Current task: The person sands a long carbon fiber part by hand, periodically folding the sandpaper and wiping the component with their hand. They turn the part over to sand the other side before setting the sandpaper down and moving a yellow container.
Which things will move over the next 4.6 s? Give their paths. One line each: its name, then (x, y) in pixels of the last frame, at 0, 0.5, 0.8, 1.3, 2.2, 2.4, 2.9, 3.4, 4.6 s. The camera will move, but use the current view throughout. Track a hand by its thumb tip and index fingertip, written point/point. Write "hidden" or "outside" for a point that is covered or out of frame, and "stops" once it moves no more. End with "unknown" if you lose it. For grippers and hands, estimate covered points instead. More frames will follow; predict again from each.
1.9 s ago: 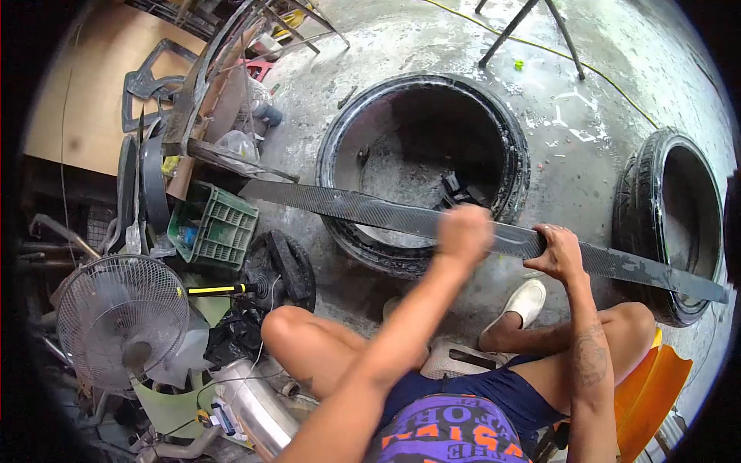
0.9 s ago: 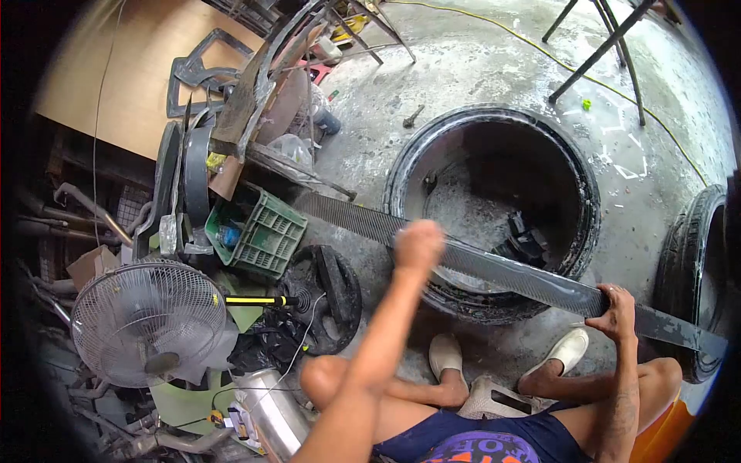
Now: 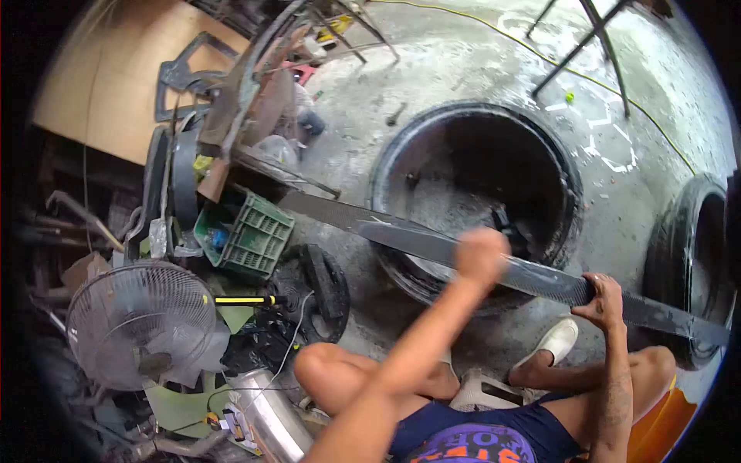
long carbon fiber strip: (515, 274) (541, 280) (546, 281) (546, 281) (538, 279) (538, 279) (537, 278) (550, 285) (544, 293)
left hand: (499, 243)/(494, 248) (508, 238)/(503, 244) (566, 251)/(560, 258) (578, 255)/(572, 259) (560, 253)/(554, 259) (438, 215)/(433, 222) (451, 223)/(445, 230) (468, 214)/(451, 224) (576, 286)/(572, 288)
right hand: (575, 309)/(586, 277) (574, 309)/(584, 278) (571, 309)/(582, 279) (573, 309)/(583, 277) (573, 309)/(583, 277) (574, 310)/(584, 277) (571, 306)/(586, 279) (571, 311)/(592, 281) (563, 313)/(572, 288)

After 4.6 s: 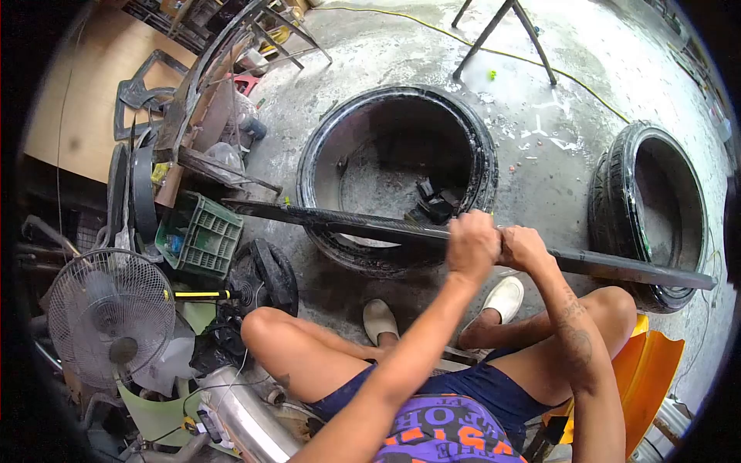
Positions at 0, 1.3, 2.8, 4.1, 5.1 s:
long carbon fiber strip: (461, 242) (425, 237) (434, 237) (447, 238) (451, 256)
left hand: (490, 229)/(486, 231) (420, 213)/(416, 217) (449, 220)/(442, 223) (468, 220)/(460, 230) (419, 232)/(415, 239)
right hand: (489, 261)/(495, 237) (489, 258)/(493, 235) (491, 258)/(497, 241) (491, 262)/(497, 239) (501, 278)/(496, 247)

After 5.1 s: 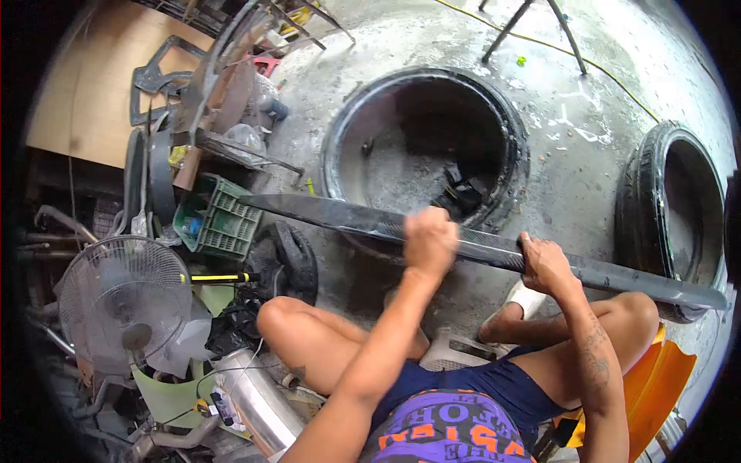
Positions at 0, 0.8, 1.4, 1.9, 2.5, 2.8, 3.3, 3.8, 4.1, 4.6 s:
long carbon fiber strip: (480, 248) (496, 204) (499, 212) (504, 217) (510, 220) (515, 221) (503, 218) (500, 225) (515, 210) (507, 211)
left hand: (448, 222)/(445, 229) (435, 165)/(430, 171) (512, 204)/(506, 206) (490, 194)/(485, 201) (400, 166)/(395, 175) (521, 208)/(514, 211) (498, 196)/(493, 198) (439, 176)/(434, 184) (410, 153)/(406, 160) (416, 162)/(414, 169)
right hand: (529, 274)/(525, 241) (543, 235)/(541, 211) (532, 243)/(534, 211) (532, 242)/(533, 207) (524, 248)/(530, 210) (524, 248)/(529, 208) (535, 235)/(533, 214) (531, 246)/(531, 225) (540, 223)/(537, 202) (540, 226)/(536, 206)

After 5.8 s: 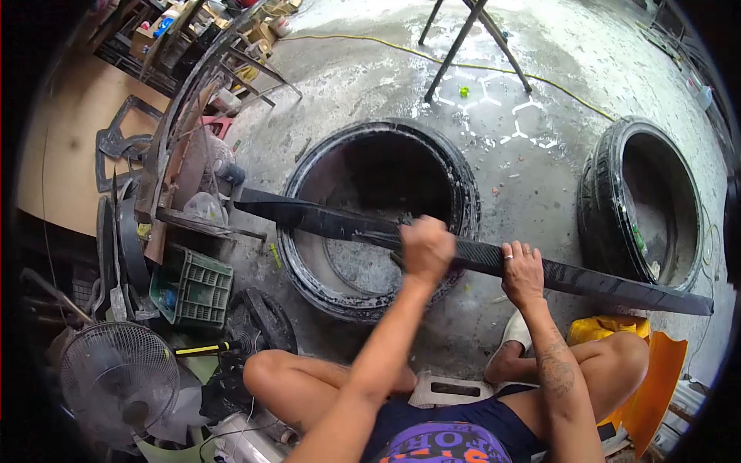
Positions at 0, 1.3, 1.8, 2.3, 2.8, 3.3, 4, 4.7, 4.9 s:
long carbon fiber strip: (477, 257) (442, 246) (436, 245) (478, 255) (503, 262) (498, 261) (473, 255) (446, 248) (441, 246)
left hand: (445, 232)/(440, 237) (461, 233)/(452, 239) (438, 230)/(432, 235) (487, 235)/(477, 241) (515, 231)/(507, 243) (469, 228)/(464, 236) (430, 213)/(427, 222) (408, 218)/(405, 223) (371, 207)/(371, 216)
right hand: (511, 265)/(506, 252) (514, 266)/(508, 247) (514, 265)/(507, 246) (506, 273)/(507, 244) (517, 280)/(521, 250) stops

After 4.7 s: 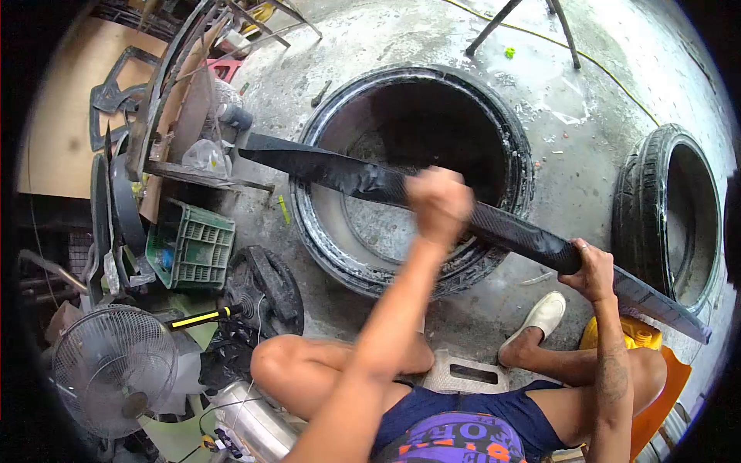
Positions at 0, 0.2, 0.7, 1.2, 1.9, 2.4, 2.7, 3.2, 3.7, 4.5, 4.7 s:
long carbon fiber strip: (498, 227) (494, 224) (493, 223) (493, 222) (525, 238) (528, 239) (525, 238) (519, 235) (501, 227) (489, 220) (491, 221)
left hand: (460, 187)/(456, 192) (415, 167)/(414, 178) (453, 182)/(449, 192) (476, 195)/(472, 202) (415, 179)/(417, 189) (437, 171)/(438, 182) (532, 221)/(526, 225) (476, 182)/(472, 193) (383, 157)/(383, 172) (491, 195)/(488, 202) (330, 147)/(333, 159)

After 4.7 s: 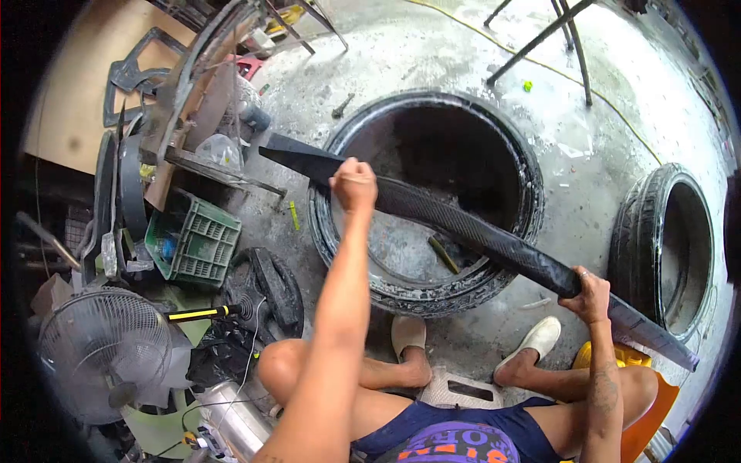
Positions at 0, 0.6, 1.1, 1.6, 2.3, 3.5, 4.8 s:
long carbon fiber strip: (500, 245) (529, 236) stops
black sandpaper sheet: hidden (461, 317) (485, 345) (492, 330) (627, 277) (625, 260) (514, 341)
small gray sanding block: hidden (464, 336) (486, 364) (488, 330) (465, 309) hidden (473, 325)
left hand: (358, 160)/(359, 172) (454, 278)/(456, 297) (475, 303)/(480, 322) (506, 332)/(476, 309) (470, 316)/(464, 308) (529, 327)/(542, 302) (483, 329)/(476, 311)
right hand: (564, 298)/(574, 273) (527, 313)/(542, 286) (498, 359)/(492, 337) (498, 337)/(501, 330) (619, 293)/(628, 276) (619, 256)/(626, 245) (531, 356)/(538, 340)

